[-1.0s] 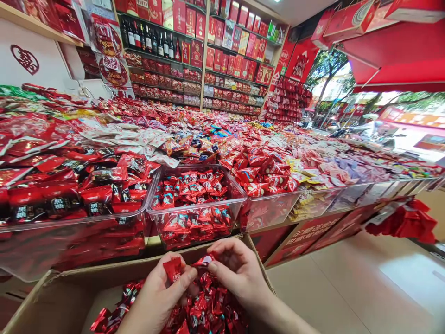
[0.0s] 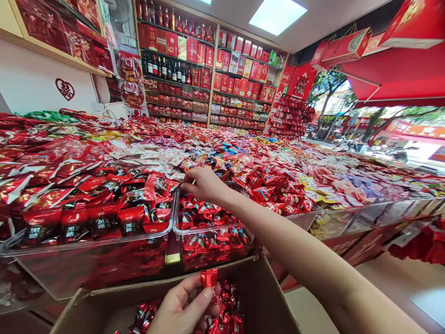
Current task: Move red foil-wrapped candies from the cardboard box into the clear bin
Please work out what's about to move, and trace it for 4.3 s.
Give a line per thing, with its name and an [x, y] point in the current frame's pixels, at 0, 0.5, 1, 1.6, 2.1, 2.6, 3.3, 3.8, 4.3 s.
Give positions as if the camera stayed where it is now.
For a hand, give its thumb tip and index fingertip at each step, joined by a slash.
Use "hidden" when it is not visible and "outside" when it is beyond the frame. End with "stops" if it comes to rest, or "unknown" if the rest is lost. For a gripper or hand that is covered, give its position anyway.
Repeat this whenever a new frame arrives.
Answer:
red foil candy with blue patch: [209, 280] [222, 280] [223, 286] [228, 278] hidden hidden hidden hidden hidden
red foil candy with white patch: hidden hidden hidden hidden hidden hidden [223, 309] [223, 298] [226, 296]
left hand: [216, 284]/[214, 280] [224, 293]/[216, 277] [210, 275]/[221, 282] [213, 280]/[224, 293] unknown
right hand: [182, 188]/[185, 190] [226, 271]/[231, 282] [234, 273]/[234, 278] [248, 280]/[236, 275] [218, 204]/[219, 210] outside [228, 308]/outside [228, 330]/[225, 288] [229, 311]/[229, 290]

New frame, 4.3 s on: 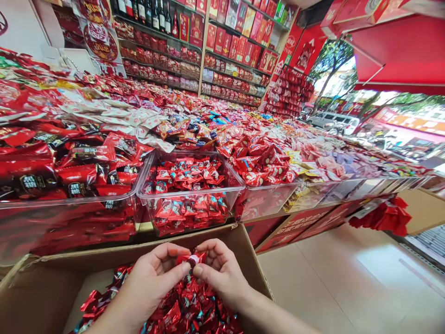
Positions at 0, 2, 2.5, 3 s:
right hand: [195, 272]/[198, 254] [178, 221]/[181, 206] [180, 247]/[199, 234] [190, 293]/[188, 280]

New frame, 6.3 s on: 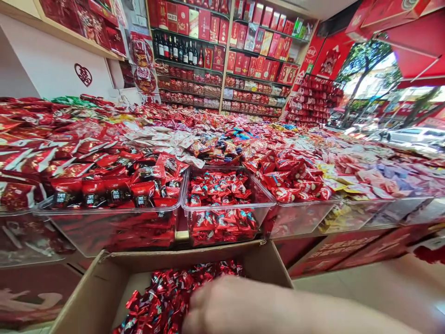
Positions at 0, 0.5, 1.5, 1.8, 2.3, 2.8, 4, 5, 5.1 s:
red foil candy with blue patch: hidden hidden hidden hidden [202, 260] [205, 254] [223, 261] [224, 274] [223, 271]
right hand: [197, 333]/[198, 332] outside [241, 276]/[243, 273] [244, 272]/[237, 268] [246, 261]/[244, 259] [249, 196]/[247, 197] [232, 260]/[234, 263] [230, 274]/[233, 274] [229, 274]/[232, 272]

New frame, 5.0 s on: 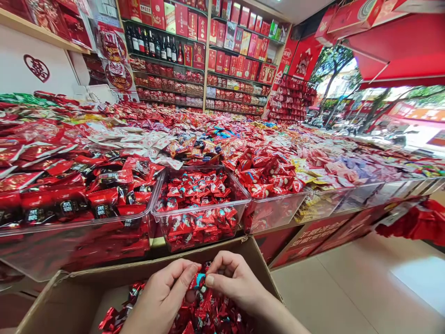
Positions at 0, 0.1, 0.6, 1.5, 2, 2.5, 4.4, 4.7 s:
red foil candy with blue patch: [200, 280] [199, 278] [214, 211] hidden hidden hidden hidden hidden
red foil candy with white patch: hidden hidden [176, 288] [190, 273] [193, 259] [199, 263] hidden hidden
left hand: [198, 267]/[201, 281] [199, 267]/[202, 279] [179, 260]/[189, 259] [189, 271]/[189, 258] [192, 264]/[180, 248] [186, 251]/[186, 244] unknown
right hand: [206, 280]/[210, 278] [205, 280]/[210, 277] [220, 213]/[221, 211] [199, 182]/[201, 182] [193, 278]/[195, 267] [211, 274]/[206, 272] unknown

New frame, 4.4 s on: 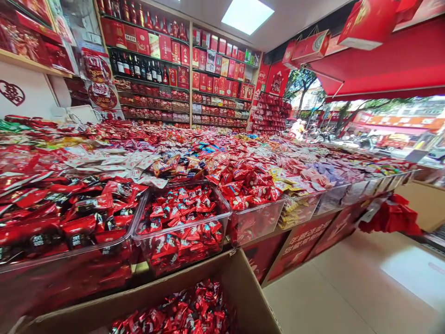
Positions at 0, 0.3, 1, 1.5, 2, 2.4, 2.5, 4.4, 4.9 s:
red foil candy with blue patch: hidden [187, 328] [188, 295] [186, 294] [183, 290] hidden hidden hidden hidden

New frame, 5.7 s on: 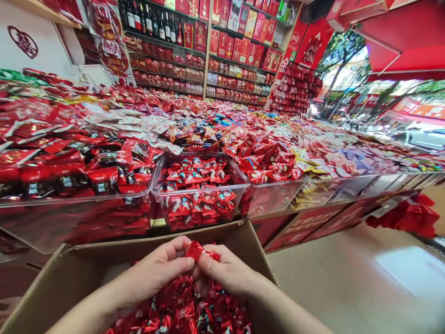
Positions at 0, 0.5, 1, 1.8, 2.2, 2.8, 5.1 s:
red foil candy with white patch: [197, 251] [201, 252] [203, 251] [216, 234] hidden hidden hidden
left hand: [198, 258]/[200, 260] [202, 249]/[201, 256] [198, 244]/[195, 230] [200, 247]/[199, 238] [189, 248]/[193, 245] [191, 265]/[193, 243] unknown
right hand: [202, 255]/[197, 275] [207, 255]/[201, 266] [206, 261]/[208, 249] [215, 239]/[218, 220] [169, 161]/[171, 158] [164, 169]/[165, 166] [187, 186]/[188, 187]

